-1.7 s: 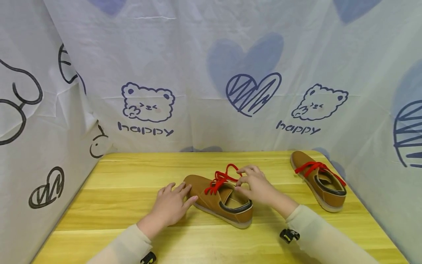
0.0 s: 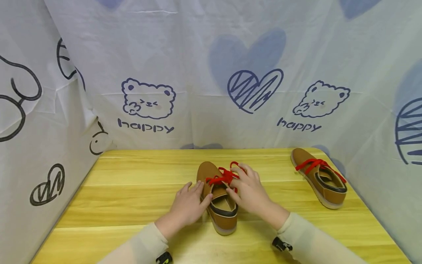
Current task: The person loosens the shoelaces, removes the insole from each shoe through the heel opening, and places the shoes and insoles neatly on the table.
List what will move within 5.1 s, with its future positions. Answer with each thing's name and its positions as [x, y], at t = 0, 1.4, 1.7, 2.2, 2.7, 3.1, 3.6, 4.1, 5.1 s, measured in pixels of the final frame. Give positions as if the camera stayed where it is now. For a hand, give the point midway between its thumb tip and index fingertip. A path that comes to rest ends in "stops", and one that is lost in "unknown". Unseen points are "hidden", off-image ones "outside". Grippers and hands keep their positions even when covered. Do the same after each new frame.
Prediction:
left hand: [206, 185] [202, 185] [198, 186] [197, 187] [206, 183] [203, 177] [195, 178] [194, 179] [198, 175]
right hand: [227, 187] [230, 186] [234, 187] [235, 189] [228, 182] [228, 178] [235, 178] [237, 178] [231, 182]

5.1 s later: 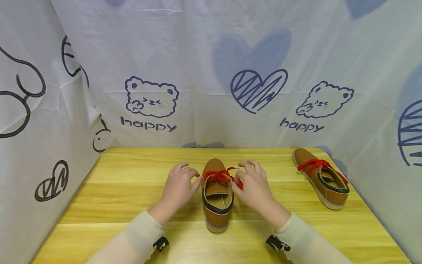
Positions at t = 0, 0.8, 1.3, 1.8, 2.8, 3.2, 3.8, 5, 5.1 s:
tan insole: [218, 201] [218, 201] [218, 202] [227, 200] [229, 198] [233, 194] [233, 194] [233, 191] [233, 191]
left hand: [200, 175] [207, 159] [209, 163] [205, 168] [204, 164] [196, 170] [202, 168] [190, 181] [190, 181]
right hand: [232, 182] [231, 193] [231, 194] [237, 190] [238, 191] [239, 183] [244, 187] [241, 178] [240, 178]

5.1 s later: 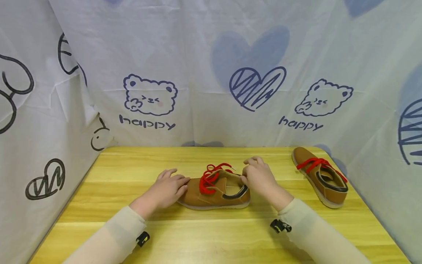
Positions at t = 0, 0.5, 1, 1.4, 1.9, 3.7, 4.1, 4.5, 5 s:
tan insole: [231, 189] [231, 188] [231, 188] [231, 187] [231, 187] [246, 183] [249, 182] stops
left hand: [189, 180] [194, 181] [196, 184] stops
right hand: [239, 177] [232, 177] [226, 184] [227, 184] [228, 177] [251, 172] [257, 171] [248, 170] [243, 173]

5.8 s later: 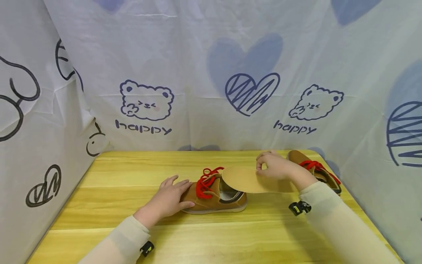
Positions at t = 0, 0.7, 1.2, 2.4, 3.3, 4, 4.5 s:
tan insole: [256, 180] [261, 170] [256, 171] [252, 180] [252, 175] stops
right hand: [255, 170] [259, 161] [259, 162] [258, 170] [254, 168] [237, 181] [236, 189]

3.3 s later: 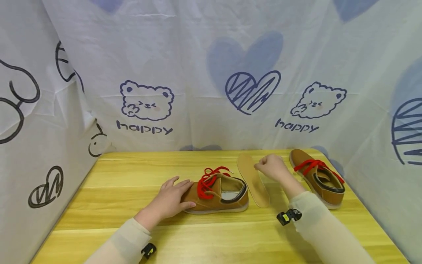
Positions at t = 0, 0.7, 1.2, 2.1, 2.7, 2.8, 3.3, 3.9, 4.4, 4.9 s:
brown shoe with red laces: hidden [213, 195] [213, 195] [211, 195] [212, 196] [212, 196] [212, 196] [209, 196] [204, 196] [203, 196]
right hand: [255, 167] [238, 180] [237, 189] [230, 182] [228, 190] [227, 190] [221, 181] [217, 185] [213, 187] [213, 185]

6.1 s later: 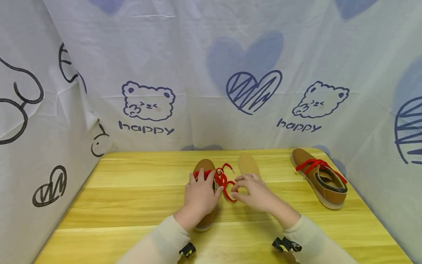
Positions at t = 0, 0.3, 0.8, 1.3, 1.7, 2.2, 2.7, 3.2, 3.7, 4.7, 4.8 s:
brown shoe with red laces: [205, 196] [205, 195] [201, 195] [188, 194] [177, 194] [163, 194] [151, 195] [134, 196] [120, 197] [105, 195] [104, 195]
left hand: [217, 176] [218, 180] [210, 179] [197, 179] [187, 179] [172, 178] [159, 178] [144, 180] [130, 182] [115, 179] [114, 179]
right hand: [229, 190] [232, 192] [237, 192] [244, 190] [252, 187] [260, 183] [273, 177] [285, 172] [294, 168] [310, 163] [311, 162]

